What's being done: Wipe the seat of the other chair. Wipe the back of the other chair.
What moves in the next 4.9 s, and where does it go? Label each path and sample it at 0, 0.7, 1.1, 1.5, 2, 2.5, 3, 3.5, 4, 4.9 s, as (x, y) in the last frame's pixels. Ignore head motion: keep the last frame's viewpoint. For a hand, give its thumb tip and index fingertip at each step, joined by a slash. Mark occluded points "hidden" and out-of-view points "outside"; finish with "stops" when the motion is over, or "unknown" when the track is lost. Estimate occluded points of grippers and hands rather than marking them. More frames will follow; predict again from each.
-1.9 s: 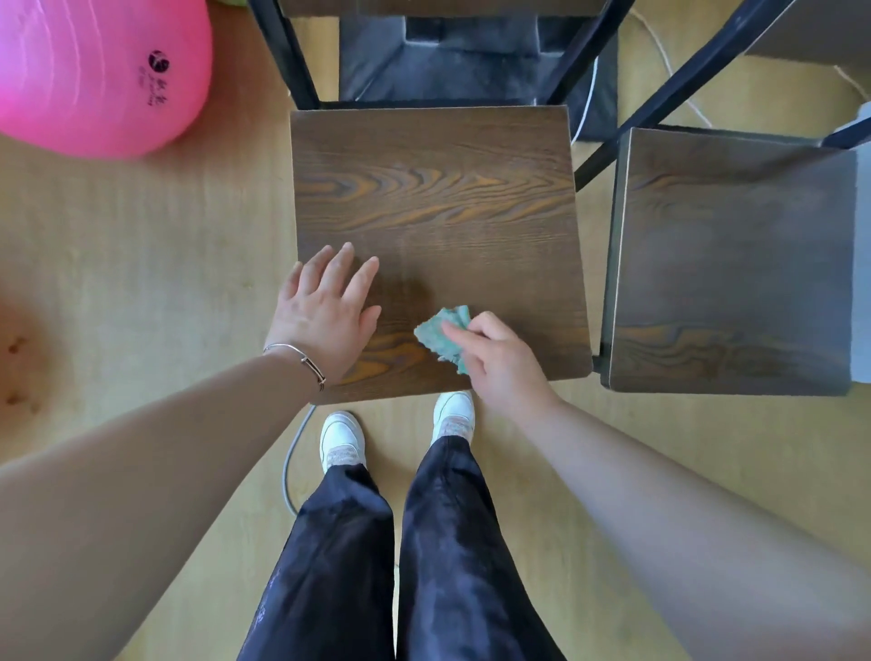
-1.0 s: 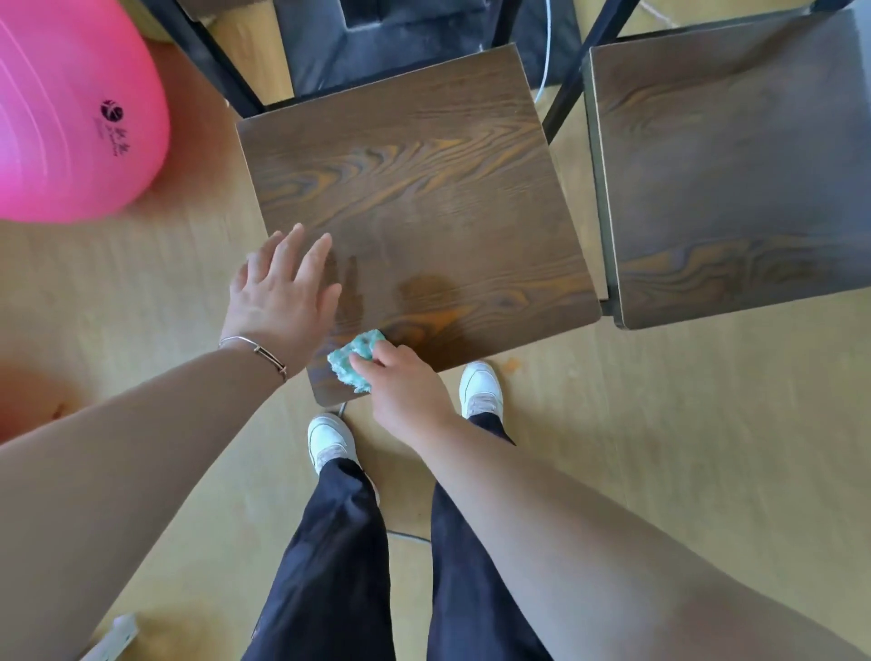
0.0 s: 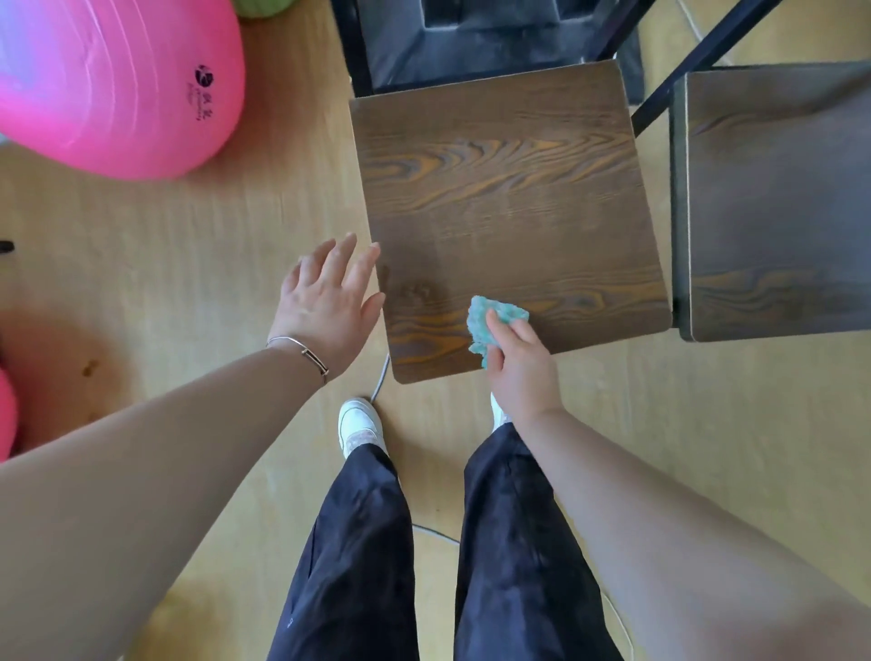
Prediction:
teal cleaning cloth: (490, 323) (382, 244) outside outside (338, 37) outside outside outside outside outside
left hand: (374, 294)/(367, 245) (277, 218)/(257, 161) outside outside (291, 111)/(259, 55) (299, 109)/(267, 43) (331, 66)/outside (360, 16)/outside (359, 71)/(318, 9) (420, 89)/(385, 33)
right hand: (496, 350)/(492, 317) (389, 258)/(384, 223) outside outside (352, 86)/(336, 28) outside (421, 41)/outside outside outside outside

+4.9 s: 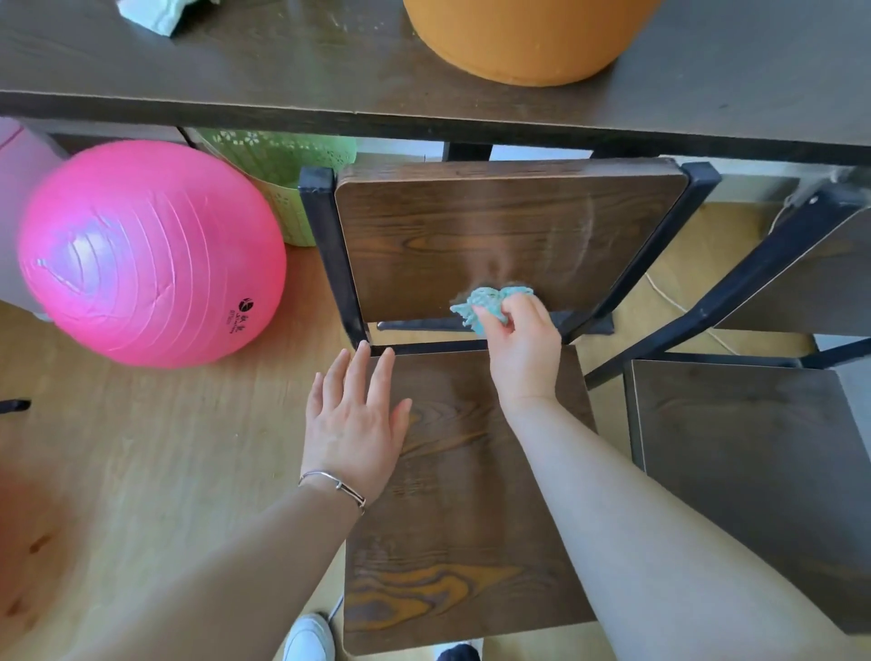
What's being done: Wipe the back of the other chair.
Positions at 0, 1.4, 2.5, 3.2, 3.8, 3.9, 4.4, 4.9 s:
teal cleaning cloth: (487, 305) (578, 298) (593, 320) (568, 366) (600, 509) (587, 520) (464, 584) (344, 604)
left hand: (401, 400)/(381, 352) (482, 373)/(461, 329) (498, 387)/(479, 347) (467, 396)/(450, 357) (477, 472)/(465, 425) (474, 485)/(464, 435) (409, 540)/(406, 482) (325, 526)/(320, 468)
right hand: (479, 307)/(500, 322) (573, 294)/(590, 314) (590, 319)/(612, 334) (569, 365)/(585, 374) (601, 511)/(614, 525) (590, 521)/(602, 537) (466, 585)/(476, 606) (343, 605)/(361, 631)

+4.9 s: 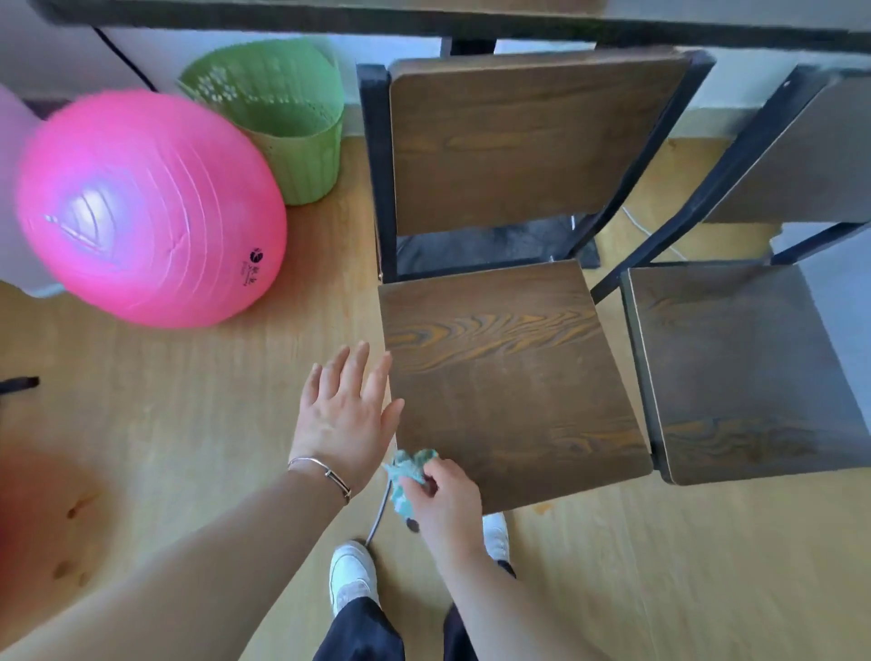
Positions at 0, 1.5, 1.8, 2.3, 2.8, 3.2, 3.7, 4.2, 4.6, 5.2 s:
teal cleaning cloth: (408, 477) (501, 214) (577, 203) (570, 249) (543, 305) (533, 321) (592, 232) outside (677, 8) (322, 42)
left hand: (393, 400)/(377, 360) (444, 274)/(416, 246) (480, 276)/(452, 247) (491, 282)/(464, 253) (488, 313)/(462, 283) (483, 327)/(461, 297) (510, 261)/(475, 220) (547, 141)/(509, 87) (466, 162)/(432, 106) (345, 171)/(312, 116)
right hand: (406, 480)/(428, 494) (503, 220)/(516, 228) (580, 201)/(588, 212) (574, 241)/(580, 248) (546, 306)/(550, 292) (536, 333)/(544, 309) (594, 238)/(603, 231) (748, 4)/outside (672, 30)/(691, 10) (341, 51)/(340, 17)

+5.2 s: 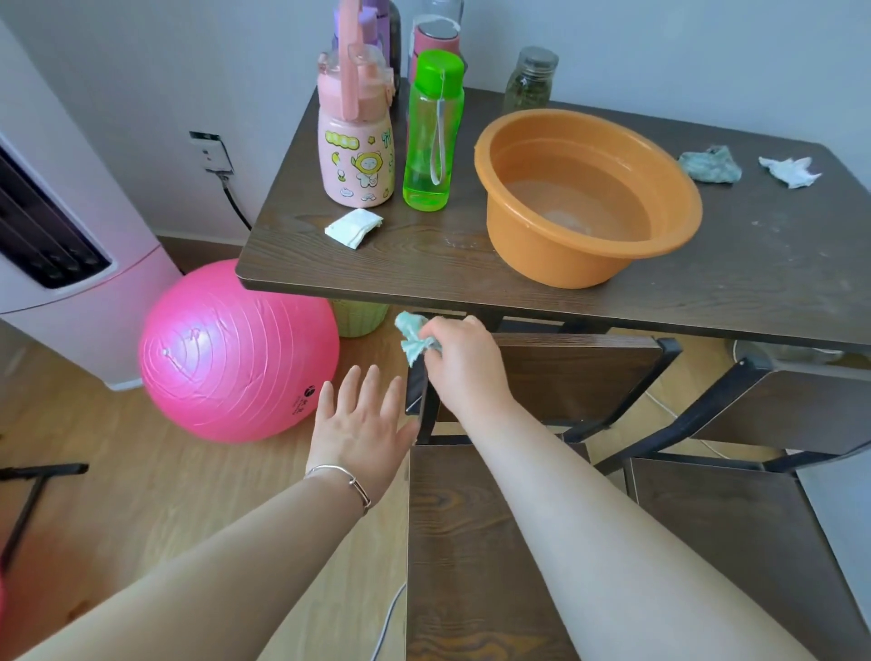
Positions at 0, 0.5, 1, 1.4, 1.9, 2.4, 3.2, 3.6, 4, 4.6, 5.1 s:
teal cleaning cloth: (414, 335) (529, 332) (672, 334) (676, 335) (653, 334) (592, 334) (618, 399) (570, 433) (559, 434) (449, 467) (428, 446)
left hand: (415, 417)/(397, 371) (460, 431)/(441, 384) (546, 454)/(523, 407) (567, 455)/(545, 409) (532, 459)/(510, 413) (497, 472)/(475, 426) (500, 490)/(476, 457) (482, 501)/(460, 471) (469, 492)/(449, 467) (420, 518)/(401, 491) (396, 537)/(379, 508)
right hand: (425, 343)/(427, 321) (543, 346)/(542, 322) (681, 345)/(681, 340) (679, 343)/(680, 335) (651, 340)/(663, 323) (597, 340)/(602, 323) (614, 400)/(624, 401) (572, 431)/(575, 428) (562, 442)/(567, 437) (456, 481)/(456, 469) (442, 451)/(440, 444)

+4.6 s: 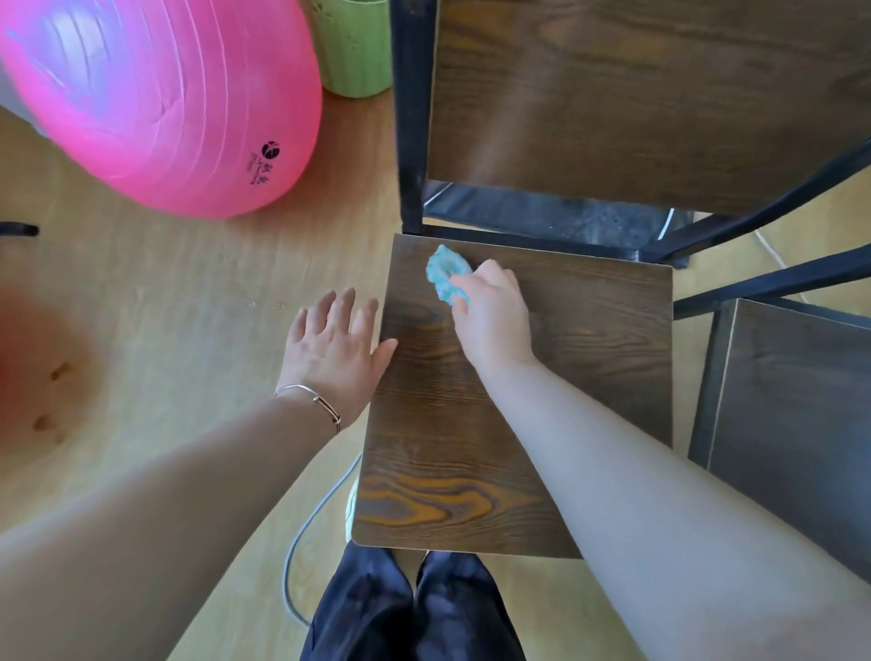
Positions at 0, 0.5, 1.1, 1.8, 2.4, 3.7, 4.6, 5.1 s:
teal cleaning cloth: (448, 273) (421, 240) (442, 375) (431, 432) (586, 397) (588, 271) (579, 238) (576, 239)
left hand: (389, 336)/(368, 296) (351, 355)/(334, 314) (393, 360)/(380, 313) (405, 389)/(395, 338) (389, 430)/(384, 374) (471, 354)/(463, 301) (502, 305)/(485, 262) (506, 303)/(489, 262)
right hand: (455, 294)/(459, 277) (442, 249)/(441, 239) (466, 392)/(455, 376) (457, 452)/(446, 432) (590, 424)/(589, 400) (603, 285)/(602, 262) (608, 239)/(593, 223) (594, 237)/(594, 223)

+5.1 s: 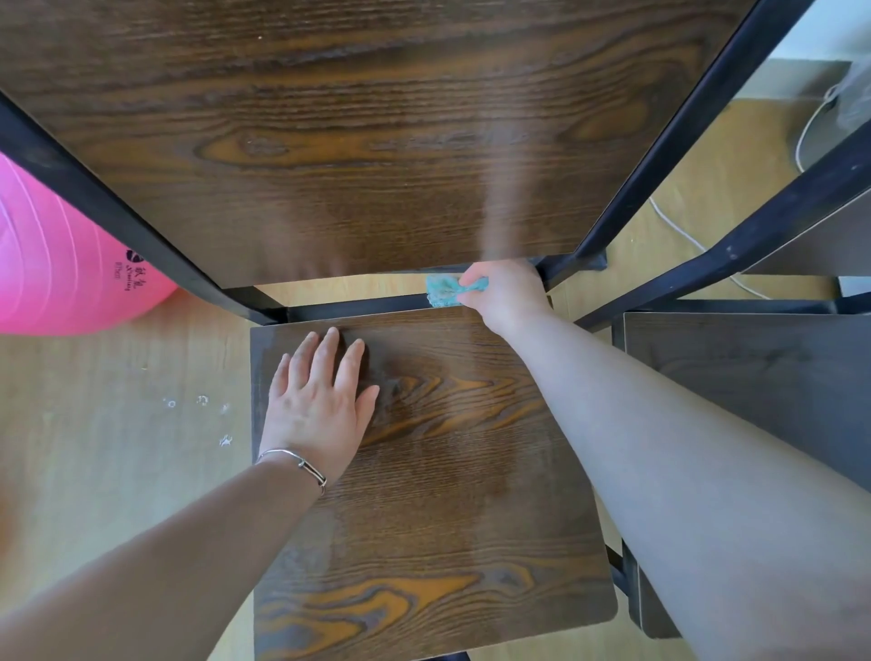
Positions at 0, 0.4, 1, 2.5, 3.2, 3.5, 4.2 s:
teal cleaning cloth: (448, 289) (451, 286) (440, 290) (310, 377) (305, 517) (395, 350) (319, 599)
left hand: (373, 382)/(355, 337) (372, 382)/(355, 339) (368, 378)/(349, 335) (240, 446)/(221, 403) (230, 515)/(219, 456) (230, 518)/(217, 464) (248, 622)/(229, 557)
right hand: (462, 286)/(464, 269) (462, 285)/(470, 272) (455, 292)/(468, 280) (326, 386)/(329, 369) (323, 525)/(321, 511) (415, 355)/(422, 335) (345, 608)/(335, 586)

